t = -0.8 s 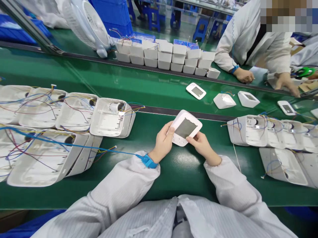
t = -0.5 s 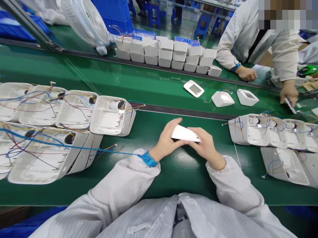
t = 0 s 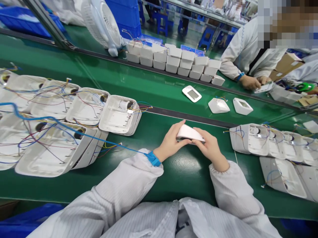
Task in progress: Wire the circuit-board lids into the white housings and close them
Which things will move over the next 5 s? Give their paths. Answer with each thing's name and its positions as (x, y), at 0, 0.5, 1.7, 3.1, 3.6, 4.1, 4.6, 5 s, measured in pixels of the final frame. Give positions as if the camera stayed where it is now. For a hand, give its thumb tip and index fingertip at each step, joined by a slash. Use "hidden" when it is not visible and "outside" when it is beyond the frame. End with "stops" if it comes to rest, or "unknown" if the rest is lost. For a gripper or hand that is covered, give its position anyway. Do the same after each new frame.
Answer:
white device with display: (190, 133) (146, 85) stops
white circuit-board lid with display: (191, 94) (191, 94) (174, 126) (184, 140) (185, 141) (186, 142) stops
white housing with wires: (219, 106) (219, 106) hidden (204, 153) stops
left hand: (191, 141)/(185, 122) (183, 133)/(184, 125) (174, 128)/(177, 121) (192, 148)/(194, 137) (191, 149)/(195, 137) (190, 152)/(192, 140) (191, 152)/(192, 141) (192, 152)/(193, 142)
right hand: (194, 138)/(194, 128) (179, 99)/(176, 103) unknown

